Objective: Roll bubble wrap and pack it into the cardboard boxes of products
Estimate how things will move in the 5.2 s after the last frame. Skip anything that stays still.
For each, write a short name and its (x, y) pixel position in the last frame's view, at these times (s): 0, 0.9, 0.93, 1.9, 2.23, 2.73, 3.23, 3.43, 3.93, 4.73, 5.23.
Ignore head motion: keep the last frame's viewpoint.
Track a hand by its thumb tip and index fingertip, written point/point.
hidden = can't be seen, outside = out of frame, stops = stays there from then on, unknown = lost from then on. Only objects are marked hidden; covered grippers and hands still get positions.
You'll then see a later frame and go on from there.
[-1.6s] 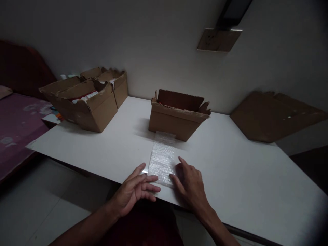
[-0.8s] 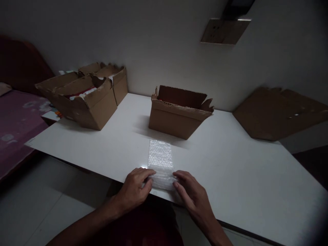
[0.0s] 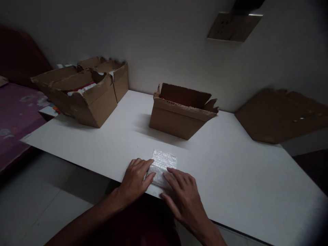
clear bubble wrap sheet: (163, 168) (172, 177) (174, 177) (171, 167) (170, 163) (166, 160) (165, 164) (167, 165) (154, 131) (134, 78) (134, 78)
cardboard box of red snack packets: (181, 112) (181, 112) (181, 112) (198, 165) (198, 166) (202, 164) (201, 164) (203, 164) (204, 162) (191, 157) (176, 133)
left hand: (153, 172)/(155, 162) (161, 161)/(161, 145) (163, 156)/(166, 141) (162, 180)/(175, 183) (161, 179)/(176, 183) (163, 176)/(177, 178) (164, 179)/(178, 182) (163, 177)/(178, 180) (166, 174)/(180, 175) (153, 158)/(151, 142) (146, 149)/(142, 138)
right hand: (168, 188)/(163, 174) (178, 177)/(173, 172) (181, 177)/(176, 172) unknown

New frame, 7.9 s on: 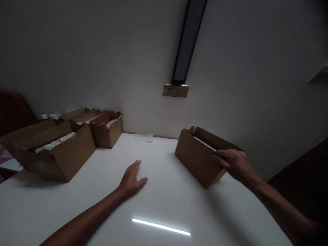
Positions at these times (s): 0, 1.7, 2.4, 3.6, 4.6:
cardboard box with white product carton: (205, 156) (133, 156) (132, 158) (148, 156) (148, 156)
clear bubble wrap sheet: (143, 137) hidden (199, 191) (194, 207) outside
left hand: (144, 178)/(141, 161) (115, 172)/(113, 161) (116, 171)/(115, 162) (136, 219)/(139, 197) outside

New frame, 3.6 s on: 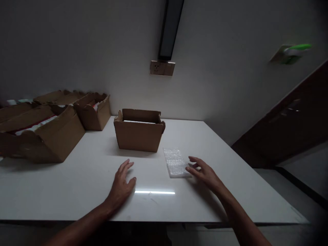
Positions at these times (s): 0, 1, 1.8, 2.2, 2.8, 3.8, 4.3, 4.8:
cardboard box with white product carton: (139, 131) (139, 131) (139, 131) (139, 131) (139, 131) (139, 131) (142, 132) (141, 161)
clear bubble wrap sheet: (177, 163) (167, 205) (143, 184) (144, 178) (143, 185) (152, 183) (164, 180) (159, 150)
left hand: (133, 179)/(134, 164) (147, 230)/(158, 231) (136, 212)/(143, 211) (138, 192)/(141, 176) (135, 190)/(140, 180) (132, 166)/(133, 152) (127, 133)/(132, 135) (114, 177)/(125, 175)
right hand: (187, 167)/(186, 161) (176, 202)/(167, 194) (163, 192)/(156, 182) (154, 207)/(146, 196) (154, 197)/(149, 190) (156, 185)/(154, 185) (168, 184)/(167, 182) (173, 155)/(170, 149)

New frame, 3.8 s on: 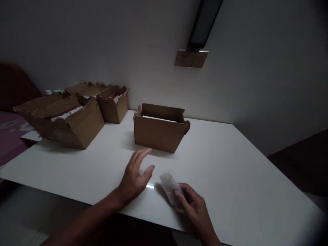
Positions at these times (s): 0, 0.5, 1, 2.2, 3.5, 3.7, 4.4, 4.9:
cardboard box with white product carton: (160, 128) (163, 131) (162, 164) (164, 162) (162, 157) (162, 155) (163, 158) (163, 160)
clear bubble wrap sheet: (171, 189) (185, 188) (195, 159) (156, 141) hidden hidden (167, 128) (163, 140)
left hand: (151, 166)/(152, 151) (148, 131)/(152, 133) (134, 178)/(147, 179) (130, 161)/(130, 147) unknown
right hand: (174, 190)/(171, 189) (188, 193)/(187, 189) (207, 166)/(203, 158) (167, 142)/(169, 143) (144, 140)/(144, 146) (138, 141)/(140, 150) (162, 120)/(172, 131) (149, 146)/(155, 149)

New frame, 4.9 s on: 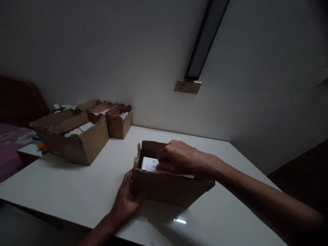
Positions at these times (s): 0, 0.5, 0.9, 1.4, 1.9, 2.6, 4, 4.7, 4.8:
cardboard box with white product carton: (170, 178) (171, 175) (173, 174) (173, 176) (172, 177) (162, 171) (168, 170) stops
clear bubble wrap sheet: (172, 158) (169, 168) (170, 171) (171, 164) (171, 162) (172, 155) (161, 166) stops
left hand: (141, 190)/(136, 169) (138, 189)/(131, 167) (148, 179)/(154, 175) (152, 178)/(158, 184) (150, 180)/(154, 181) (146, 178)/(153, 179) (148, 173)/(153, 169) (137, 181)/(133, 158) (142, 182)/(139, 163)
right hand: (161, 164)/(165, 167) (178, 172)/(175, 167) (179, 176)/(173, 171) (180, 170)/(184, 169) (180, 166)/(178, 163) (179, 157)/(177, 158) (175, 169)/(173, 171) (199, 188)/(198, 176) (186, 184)/(184, 176)

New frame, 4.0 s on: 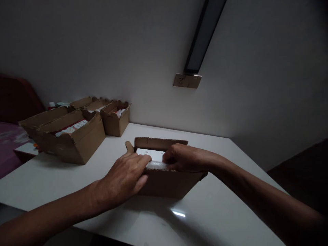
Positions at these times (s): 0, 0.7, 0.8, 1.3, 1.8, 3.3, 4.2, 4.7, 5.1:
clear bubble wrap sheet: (120, 112) (120, 112) (120, 112) (120, 112) (120, 112) hidden (122, 109) (124, 109) (162, 118)
cardboard box with white product carton: (164, 169) (164, 169) (164, 169) (151, 186) (130, 159) (102, 135) stops
clear bubble wrap sheet: (156, 165) (150, 137) stops
clear bubble wrap sheet: (77, 126) (77, 126) (77, 126) (77, 126) (77, 126) (77, 126) (80, 120) (85, 116) (139, 102)
left hand: (142, 174)/(147, 169) (131, 181)/(127, 158) (137, 182)/(135, 162) (116, 199)/(119, 187) (107, 186)/(105, 177) (103, 168)/(105, 160) (76, 132)/(81, 130) (81, 122)/(80, 122) (124, 111)/(134, 105)
right hand: (170, 169)/(168, 171) (196, 188)/(196, 175) (182, 184)/(181, 175) (168, 202)/(164, 192) (147, 168)/(150, 165) (98, 117)/(102, 116) (117, 103)/(118, 101) (120, 105)/(121, 103) (160, 106)/(159, 100)

